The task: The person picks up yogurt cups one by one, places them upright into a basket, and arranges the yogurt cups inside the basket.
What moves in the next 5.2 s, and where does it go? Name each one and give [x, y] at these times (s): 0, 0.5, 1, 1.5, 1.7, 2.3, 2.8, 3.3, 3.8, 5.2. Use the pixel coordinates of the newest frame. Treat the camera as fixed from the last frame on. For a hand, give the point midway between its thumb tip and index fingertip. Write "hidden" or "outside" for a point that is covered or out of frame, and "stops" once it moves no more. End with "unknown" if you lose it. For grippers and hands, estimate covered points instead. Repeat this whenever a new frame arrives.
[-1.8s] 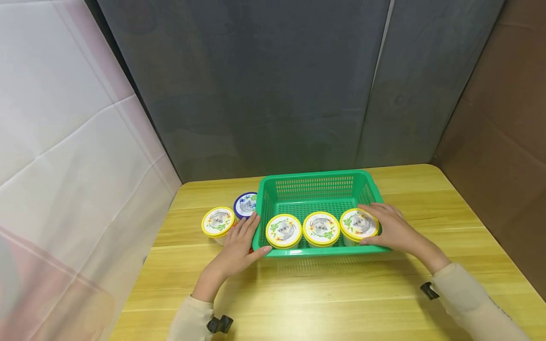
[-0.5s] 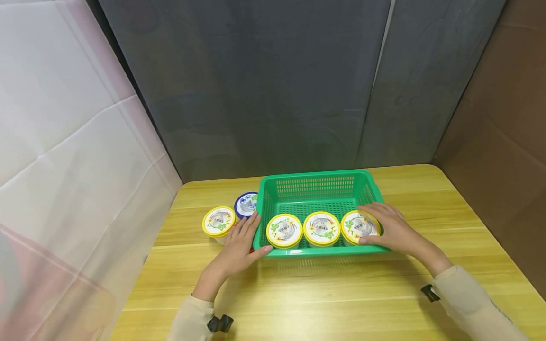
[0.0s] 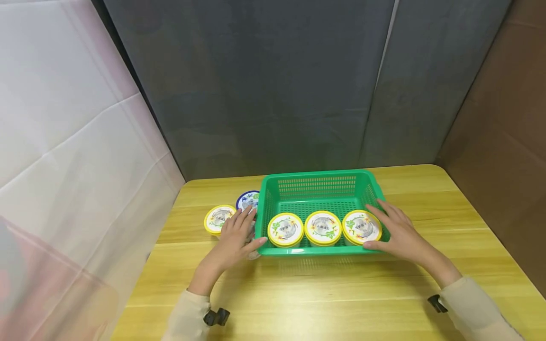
yellow-lidded yogurt cup: [220, 221] [220, 221] [220, 221] [223, 219] [223, 219] [222, 219] [222, 218] [221, 219] [220, 218] [218, 197]
left hand: [249, 223] [226, 215] [214, 216] [210, 216] [210, 216] [209, 215] [209, 216] [209, 218] [207, 216] [205, 195]
right hand: [352, 225] [355, 225] [363, 224] [363, 224] unknown

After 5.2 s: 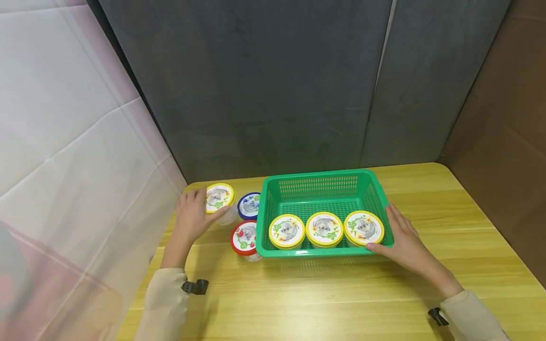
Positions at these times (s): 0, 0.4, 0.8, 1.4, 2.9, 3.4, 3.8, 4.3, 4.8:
yellow-lidded yogurt cup: [218, 199] [221, 196] [228, 193] [239, 188] [275, 184] [281, 187] [284, 192] [285, 196] [286, 198]
left hand: [206, 197] [210, 195] [217, 190] [226, 186] [264, 182] [269, 184] [271, 188] [274, 193] [275, 195]

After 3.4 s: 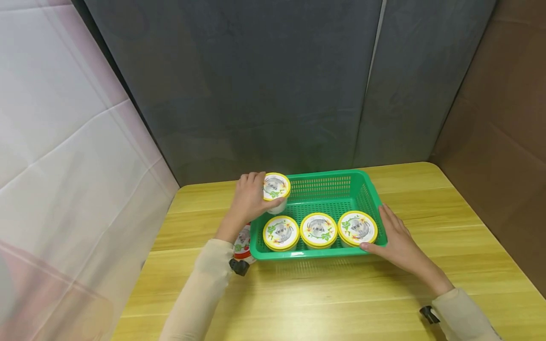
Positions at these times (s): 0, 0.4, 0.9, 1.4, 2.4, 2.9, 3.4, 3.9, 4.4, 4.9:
yellow-lidded yogurt cup: [275, 189] [277, 193] [279, 197] [280, 199] stops
left hand: [262, 186] [265, 189] [268, 194] [269, 197] [270, 202] [271, 201] [270, 198] [261, 191] [243, 193] [230, 212]

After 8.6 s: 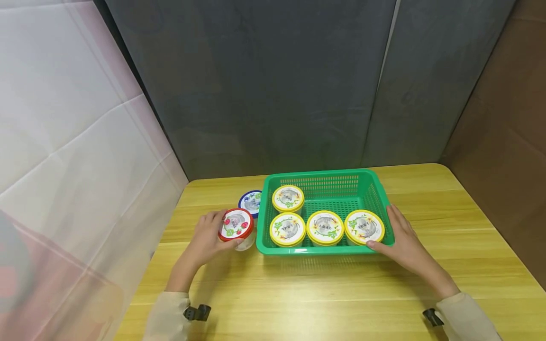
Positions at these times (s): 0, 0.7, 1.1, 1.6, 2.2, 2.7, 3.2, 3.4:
red-lidded yogurt cup: [236, 225] [235, 209] [238, 203] [246, 196] [263, 189] [280, 187] [296, 183] hidden
left hand: [223, 225] [222, 209] [226, 203] [233, 195] [250, 188] [268, 185] [283, 181] unknown

